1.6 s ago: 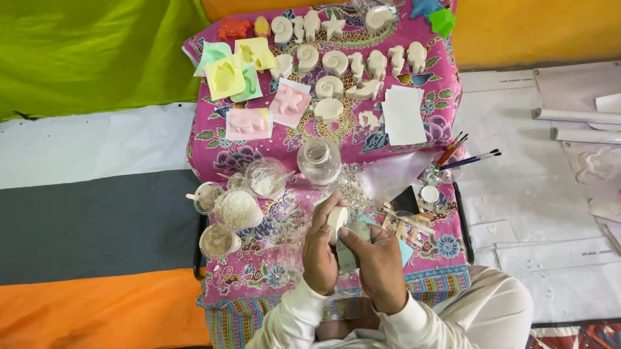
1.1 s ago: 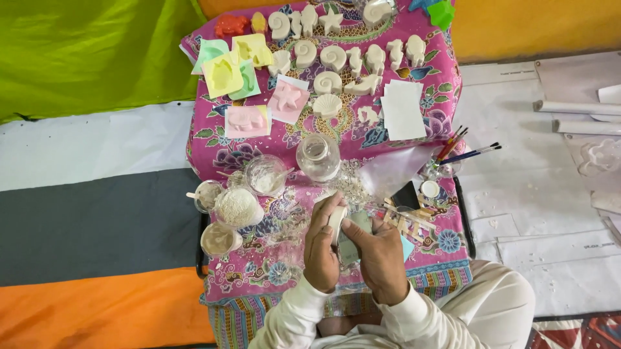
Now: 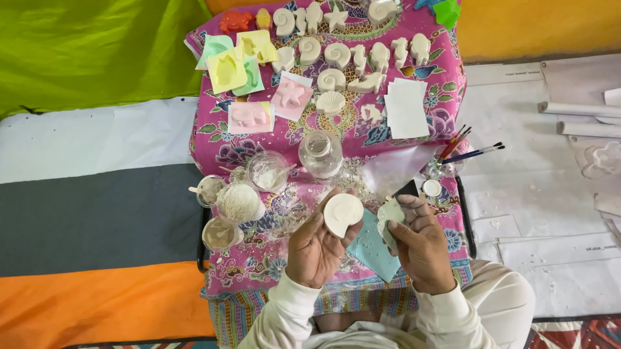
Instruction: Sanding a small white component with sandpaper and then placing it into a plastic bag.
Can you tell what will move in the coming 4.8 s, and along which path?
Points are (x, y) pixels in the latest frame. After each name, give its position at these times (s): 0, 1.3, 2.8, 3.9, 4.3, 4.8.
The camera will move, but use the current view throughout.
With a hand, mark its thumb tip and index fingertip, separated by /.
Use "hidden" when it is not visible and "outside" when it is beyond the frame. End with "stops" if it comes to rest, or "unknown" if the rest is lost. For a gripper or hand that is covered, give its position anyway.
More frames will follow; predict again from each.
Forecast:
white spiral shell plaster cast: (343, 213) (343, 229) (355, 232) (343, 230) (348, 229) (354, 227)
small gray sandpaper piece: (390, 219) (366, 235) (367, 245) (383, 233) (382, 228) (387, 228)
left hand: (317, 214)/(339, 190) (329, 227)/(341, 208) (347, 238)/(346, 213) (316, 219)/(340, 205) (318, 227)/(348, 204) (334, 225)/(348, 202)
right hand: (394, 225)/(400, 199) (370, 243)/(363, 224) (368, 243)/(370, 244) (378, 236)/(381, 229) (388, 227)/(391, 225) (388, 232)/(393, 219)

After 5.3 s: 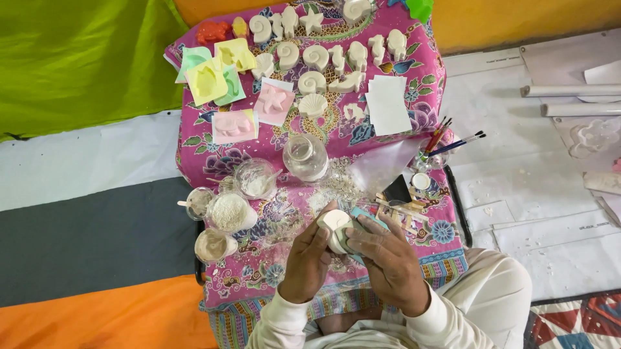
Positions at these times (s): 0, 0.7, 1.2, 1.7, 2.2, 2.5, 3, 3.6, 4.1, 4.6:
white spiral shell plaster cast: (336, 229) (343, 236) (346, 237) (334, 221) (318, 221) (317, 222) (321, 217) (329, 213) (334, 218) (334, 220)
small gray sandpaper piece: (355, 238) (355, 235) (358, 227) (389, 202) (393, 211) (389, 214) (388, 216) (394, 217) (393, 221) (393, 223)
left hand: (324, 230)/(335, 205) (334, 236)/(345, 211) (337, 236)/(344, 210) (324, 234)/(330, 198) (291, 223)/(322, 200) (287, 225)/(324, 206) (289, 221)/(329, 207) (317, 225)/(324, 186) (336, 240)/(322, 194) (341, 240)/(325, 198)
right hand: (357, 252)/(351, 245) (362, 245)/(352, 245) (366, 234)/(357, 234) (397, 213)/(408, 202) (389, 219)/(387, 204) (385, 224)/(395, 220) (386, 224)/(384, 208) (392, 226)/(389, 210) (391, 230)/(387, 213) (392, 231)/(386, 215)

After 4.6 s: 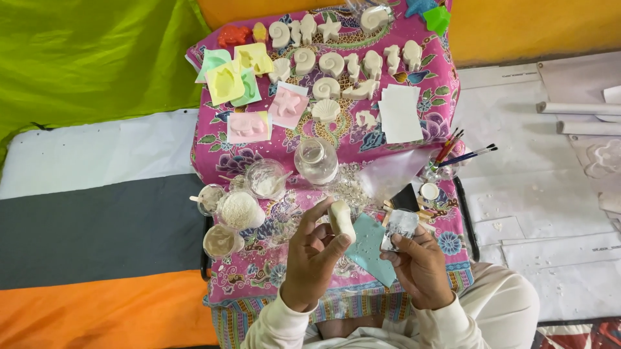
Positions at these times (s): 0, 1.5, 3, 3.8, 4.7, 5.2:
white spiral shell plaster cast: (342, 222) (355, 247) (356, 244) (349, 231) (337, 221) (344, 215)
small gray sandpaper piece: (400, 229) (381, 268) (422, 235) (431, 242) (424, 241) (402, 240)
left hand: (347, 241)/(333, 200) (361, 279)/(355, 221) (346, 264)/(353, 213) (361, 258)/(326, 198) (313, 225)/(341, 205) (323, 226)/(350, 210)
right hand: (398, 236)/(393, 221) (368, 268)/(372, 255) (406, 236)/(416, 226) (416, 240)/(421, 233) (416, 244)/(414, 235) (390, 244)/(385, 222)

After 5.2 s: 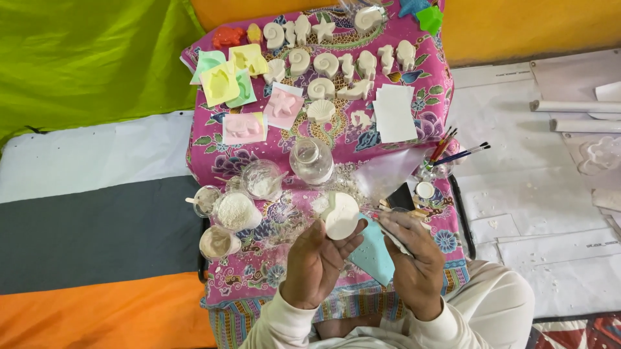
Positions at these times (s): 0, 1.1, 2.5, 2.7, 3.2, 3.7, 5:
white spiral shell plaster cast: (340, 215) (336, 224) (330, 228) (335, 223) (335, 226) (338, 229) (336, 233)
small gray sandpaper piece: (397, 239) (401, 226) (386, 218) (375, 224) (352, 242) (373, 223) (385, 220)
left hand: (319, 226)/(346, 211) (349, 245)/(315, 206) (306, 223)/(328, 198) (323, 230)/(324, 196) (334, 237)/(327, 205) (341, 248)/(330, 208) (327, 229)/(332, 208)
right hand: (385, 244)/(381, 222) (422, 226)/(394, 214) (393, 231)/(380, 210) (374, 239)/(370, 213) (353, 261)/(349, 241) (372, 229)/(362, 217) (386, 230)/(375, 218)

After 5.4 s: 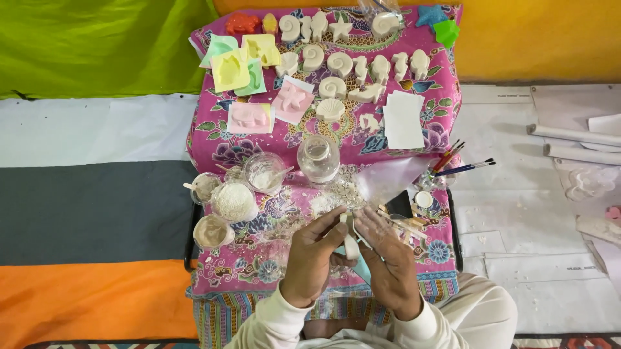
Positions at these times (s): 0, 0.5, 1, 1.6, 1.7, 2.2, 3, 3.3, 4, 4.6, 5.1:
white spiral shell plaster cast: (348, 236) (353, 240) (344, 224) (350, 232) (353, 233) (363, 237) (364, 238) (364, 237) (364, 240) (345, 233) (333, 231)
small gray sandpaper piece: (357, 231) (381, 213) (394, 211) (386, 218) (382, 218) (371, 230) (369, 224) (370, 226) (370, 226) (400, 201) (402, 221)
left hand: (342, 226)/(348, 207) (352, 233)/(352, 212) (351, 246)/(343, 201) (355, 251)/(347, 202) (363, 260)/(350, 206) (375, 266)/(360, 212) (376, 264)/(363, 212) (375, 261)/(362, 214) (374, 266)/(363, 217) (319, 229)/(347, 207) (331, 239)/(334, 213)
right hand: (361, 249)/(352, 223) (396, 228)/(384, 224) (389, 224)/(391, 209) (388, 234)/(383, 210) (383, 232)/(382, 210) (386, 247)/(370, 223) (386, 241)/(368, 247) (384, 248)/(367, 226) (386, 245)/(373, 256) (419, 214)/(408, 221) (402, 233)/(398, 224)

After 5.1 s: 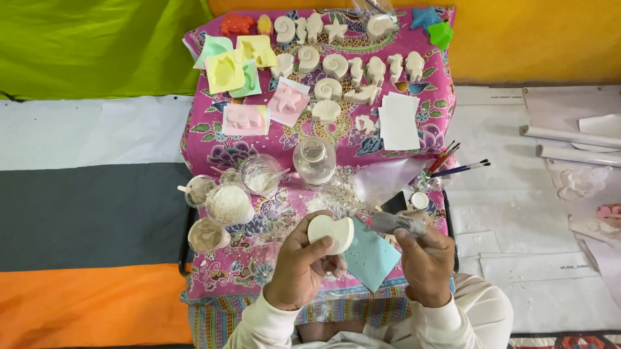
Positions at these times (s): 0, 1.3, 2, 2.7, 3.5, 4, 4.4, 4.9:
white spiral shell plaster cast: (330, 235) (334, 242) (319, 209) (334, 223) (336, 223) (336, 228) (337, 229) (330, 226)
small gray sandpaper piece: (398, 224) (371, 230) (361, 235) (351, 243) (337, 252) (349, 255) (348, 253) (338, 254)
left hand: (327, 242)/(330, 217) (338, 253)/(340, 214) (320, 213)/(308, 216) (335, 242)/(322, 211) (321, 225)/(326, 211) (316, 223)/(325, 219) (318, 222)/(323, 226) (312, 227)/(315, 208)
right hand: (398, 235)/(394, 227) (372, 246)/(356, 235) (369, 231)/(357, 220) (350, 223)/(341, 222) (351, 229)/(340, 243) (357, 220)/(349, 243) (361, 216)/(351, 245) (336, 234)/(340, 250)

